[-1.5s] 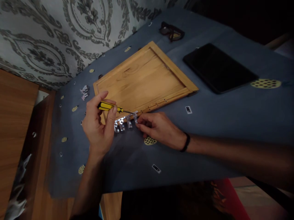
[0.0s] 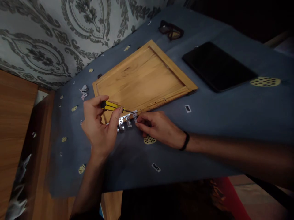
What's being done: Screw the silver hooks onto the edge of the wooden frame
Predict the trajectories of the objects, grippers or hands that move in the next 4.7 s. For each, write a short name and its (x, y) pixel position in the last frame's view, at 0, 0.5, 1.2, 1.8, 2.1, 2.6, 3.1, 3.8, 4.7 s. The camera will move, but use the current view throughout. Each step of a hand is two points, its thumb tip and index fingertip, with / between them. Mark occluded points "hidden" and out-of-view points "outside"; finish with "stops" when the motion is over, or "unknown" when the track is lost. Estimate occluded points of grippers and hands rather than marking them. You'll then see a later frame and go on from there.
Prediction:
yellow and black screwdriver: (117, 108) (118, 107) (115, 108) (103, 115) (116, 117) (112, 114) (112, 111) (112, 107) (115, 106)
left hand: (120, 106)/(108, 97) (120, 108)/(113, 93) (116, 106)/(106, 96) (112, 109)/(107, 98) (126, 122)/(122, 113) (121, 111)/(121, 108) unknown

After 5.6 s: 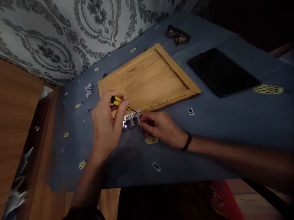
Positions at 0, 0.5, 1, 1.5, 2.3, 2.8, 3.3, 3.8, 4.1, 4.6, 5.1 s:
left hand: (129, 99)/(127, 101) (129, 98)/(123, 102) (123, 97)/(119, 100) (124, 98)/(121, 101) (126, 99)/(122, 101) (128, 99)/(121, 99) (125, 99)/(124, 101) (126, 99)/(124, 99) (128, 100)/(127, 100) (114, 97)/(113, 99) (118, 100)/(117, 102)

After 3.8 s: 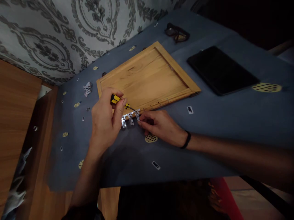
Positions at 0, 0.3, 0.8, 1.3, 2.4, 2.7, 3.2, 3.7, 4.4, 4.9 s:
yellow and black screwdriver: (123, 104) (124, 103) (116, 102) (119, 106) (123, 107) (114, 105) (103, 112) (100, 115) stops
left hand: (126, 98)/(124, 97) (127, 99)/(127, 99) (113, 95)/(113, 98) (117, 99)/(116, 101) (122, 102)/(121, 102) (113, 99)/(113, 99) (102, 105)/(102, 107) (98, 109)/(100, 111) (100, 111)/(102, 111) (98, 111)/(100, 111)
right hand: (137, 122)/(140, 126) (138, 122)/(140, 126) (138, 122)/(141, 126) (138, 123)/(141, 127) (138, 122)/(140, 126) (137, 123)/(140, 126) (135, 127)/(136, 125) (133, 127)/(133, 126) (132, 125)/(133, 127) (131, 125)/(132, 127)

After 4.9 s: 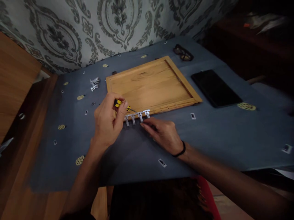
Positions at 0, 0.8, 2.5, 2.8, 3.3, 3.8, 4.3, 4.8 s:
yellow and black screwdriver: (126, 107) (103, 97) (85, 102) (86, 102) (85, 102) (85, 102) (86, 101) (92, 98)
silver metal hook: hidden hidden (96, 88) hidden hidden hidden (134, 87) (170, 105)
left hand: (126, 102)/(126, 103) (95, 89)/(95, 93) (78, 97)/(81, 99) (78, 96)/(80, 100) (78, 97)/(80, 100) (78, 96)/(81, 100) (82, 96)/(84, 98) (94, 95)/(94, 95)
right hand: (142, 123)/(141, 126) (177, 98)/(171, 103) (97, 92)/(97, 87) unknown

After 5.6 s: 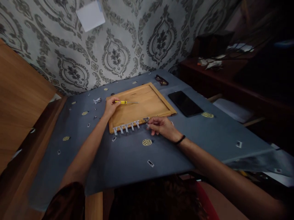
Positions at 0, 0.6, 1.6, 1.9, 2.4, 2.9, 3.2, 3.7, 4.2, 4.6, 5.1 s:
left hand: (120, 102)/(120, 101) (136, 106)/(137, 107) (141, 115)/(140, 118) (138, 120)/(138, 118) (147, 131)/(141, 123) (148, 130)/(142, 123) (147, 129)/(143, 123) (146, 128)/(143, 122) (146, 128)/(143, 121) (146, 127)/(144, 119) (147, 126)/(145, 119)
right hand: (144, 127)/(149, 126) (144, 126)/(148, 126) (143, 127)/(145, 129) (143, 126)/(146, 130) (143, 125)/(147, 131) (142, 124)/(146, 129) (143, 123)/(147, 129) (149, 121)/(147, 122) (150, 123)/(145, 121) stops

